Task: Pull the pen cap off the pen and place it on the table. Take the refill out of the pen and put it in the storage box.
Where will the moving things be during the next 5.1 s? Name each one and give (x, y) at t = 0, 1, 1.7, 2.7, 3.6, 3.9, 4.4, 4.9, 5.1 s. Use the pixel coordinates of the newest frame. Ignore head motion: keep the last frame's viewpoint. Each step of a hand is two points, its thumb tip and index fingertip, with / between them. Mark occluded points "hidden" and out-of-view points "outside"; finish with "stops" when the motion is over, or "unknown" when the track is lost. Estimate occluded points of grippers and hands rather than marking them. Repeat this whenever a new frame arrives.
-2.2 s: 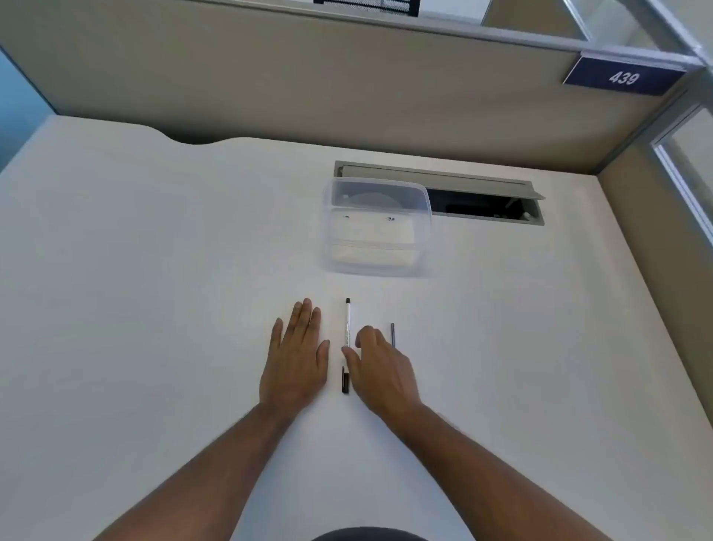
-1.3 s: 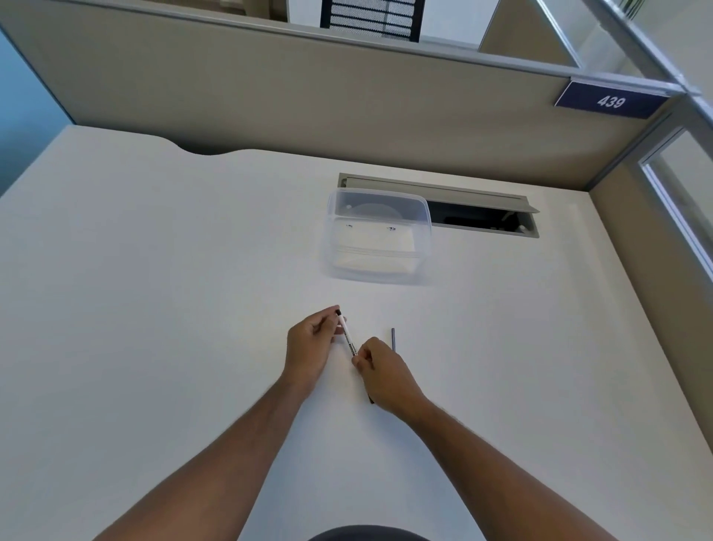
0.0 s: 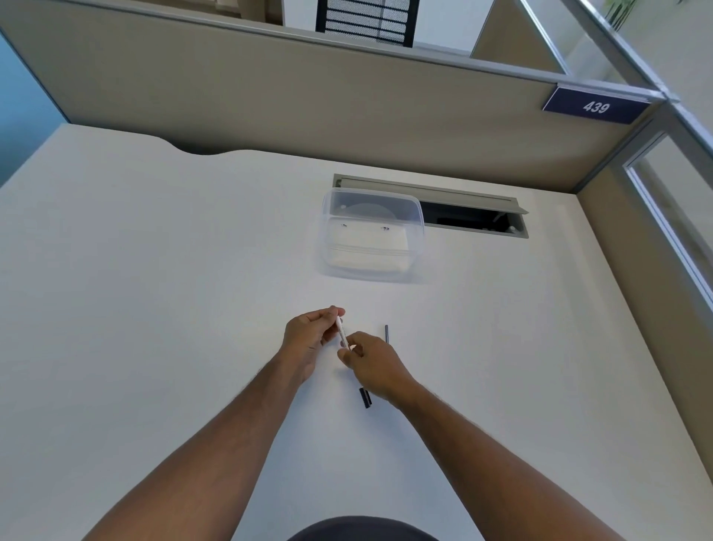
white pen with black end: (352, 360) (373, 347) (382, 316) (360, 342) (350, 351) stops
thin blue pen refill: (387, 337) (387, 337) (387, 337) (387, 337) (387, 337) (384, 338) (381, 261) (367, 218) (370, 260)
left hand: (335, 312)/(342, 313) (337, 324)/(334, 327) (317, 326)/(327, 330) (317, 328)/(327, 329) (318, 327)/(327, 325) (319, 327)/(328, 325) (318, 327)/(328, 329) (312, 336)/(319, 325) (313, 335)/(320, 321)
right hand: (343, 350)/(347, 354) (383, 347)/(363, 338) (382, 322)/(378, 324) (350, 345)/(366, 359) (388, 337)/(396, 341) (394, 353)/(396, 357) (395, 268)/(395, 270) (402, 222)/(387, 216) (403, 225)/(389, 219)

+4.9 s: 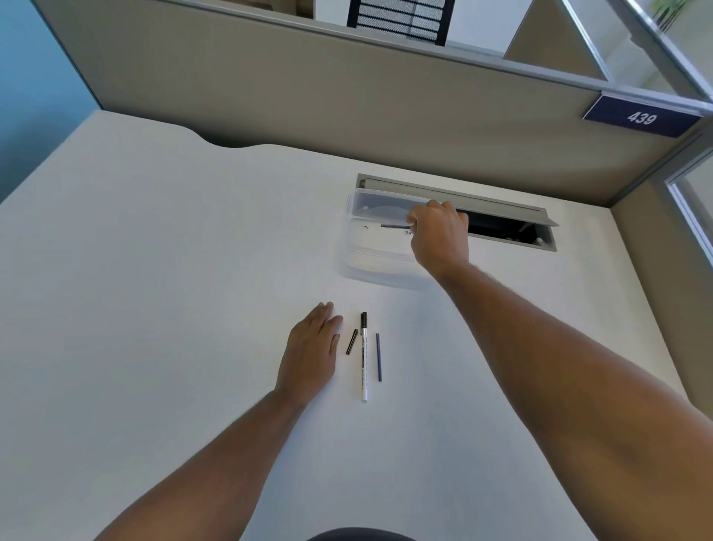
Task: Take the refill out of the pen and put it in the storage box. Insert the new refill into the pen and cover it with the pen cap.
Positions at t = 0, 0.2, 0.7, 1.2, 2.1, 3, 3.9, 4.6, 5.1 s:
white pen with black end: (364, 357) (364, 357) (364, 357) (368, 356) (368, 325) (339, 353) (361, 374) (358, 376) (336, 365)
thin blue pen refill: (398, 226) (397, 274) stops
thin blue pen refill: (379, 357) (379, 357) (379, 357) (379, 357) (379, 357) (376, 359) (400, 294) (381, 311) hidden
left hand: (327, 339)/(335, 327) (328, 337)/(336, 323) (329, 336)/(337, 321) (328, 335)/(336, 316) (356, 338)/(367, 327) (342, 344)/(353, 342) (365, 369)/(376, 366) (361, 371)/(373, 368) (339, 359)/(349, 354)
right hand: (428, 228)/(413, 221) (429, 232)/(414, 225) (385, 318)/(386, 326) (368, 373)/(374, 384) (376, 318)/(371, 303) (400, 375)/(383, 364) (397, 301)/(398, 293) (381, 319)/(385, 290) (367, 353)/(356, 330)

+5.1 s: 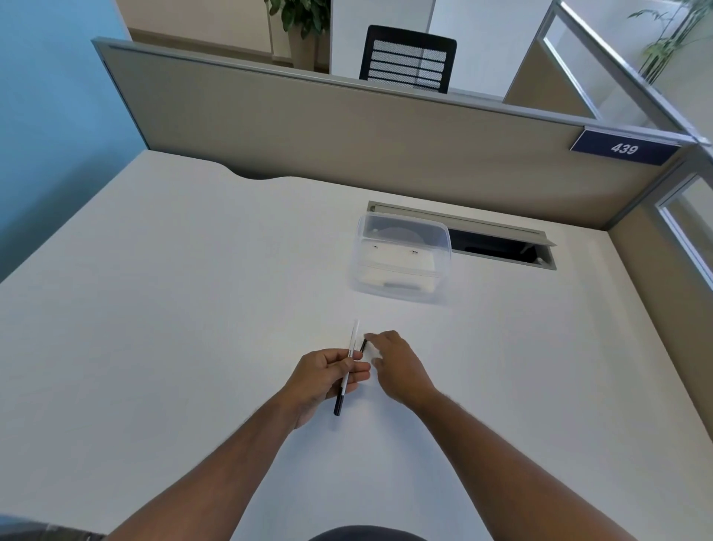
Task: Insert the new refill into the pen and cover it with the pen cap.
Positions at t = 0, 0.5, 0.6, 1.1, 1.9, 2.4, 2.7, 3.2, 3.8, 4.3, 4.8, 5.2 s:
white pen with black end: (348, 367) (343, 372) (347, 372) (371, 376) (371, 379) (371, 377) (373, 379) (374, 375) stops
small black pen cap: (363, 347) (382, 351) (389, 356) (398, 324) (392, 328) (388, 328) (389, 328) (389, 325) hidden hidden hidden hidden
left hand: (351, 360)/(360, 356) (347, 363)/(356, 360) (350, 365)/(359, 362) (372, 371)/(384, 368) (374, 372)/(385, 371) (374, 371)/(386, 370) (377, 373)/(388, 372) (378, 367)/(388, 368) (376, 371)/(386, 370) (377, 368)/(386, 368) (378, 369)/(389, 369) (380, 362)/(389, 364)
right hand: (377, 358)/(366, 337) (388, 366)/(380, 364) (407, 376)/(391, 372) (407, 319)/(404, 312) (403, 320)/(390, 314) (393, 323)/(382, 325) (391, 324)/(382, 329) (390, 318)/(383, 320) (386, 327)/(388, 334) (391, 324)/(377, 324) (387, 324)/(384, 329) (392, 322)/(380, 321)

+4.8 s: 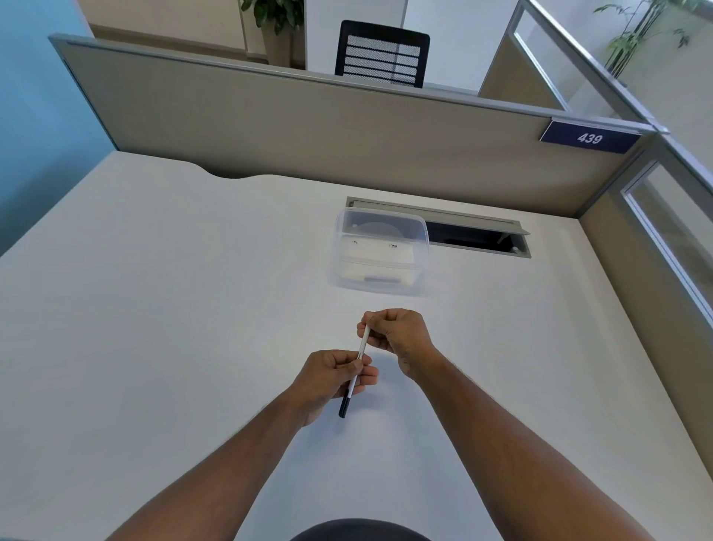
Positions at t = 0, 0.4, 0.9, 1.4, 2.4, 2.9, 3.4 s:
white pen with black end: (355, 370) (355, 366) (360, 366) (358, 368) (360, 360) (372, 356) (371, 362)
left hand: (360, 362)/(370, 362) (361, 355)/(370, 357) (365, 358)/(376, 359) (364, 359)/(373, 360) (365, 352)/(373, 353) (342, 343)/(347, 327) (337, 346)/(341, 317)
right hand: (367, 318)/(364, 323) (371, 315)/(360, 314) (365, 306)/(370, 322) (375, 310)/(370, 322) (363, 323)/(362, 327) (371, 324)/(380, 321) (368, 331)/(377, 328)

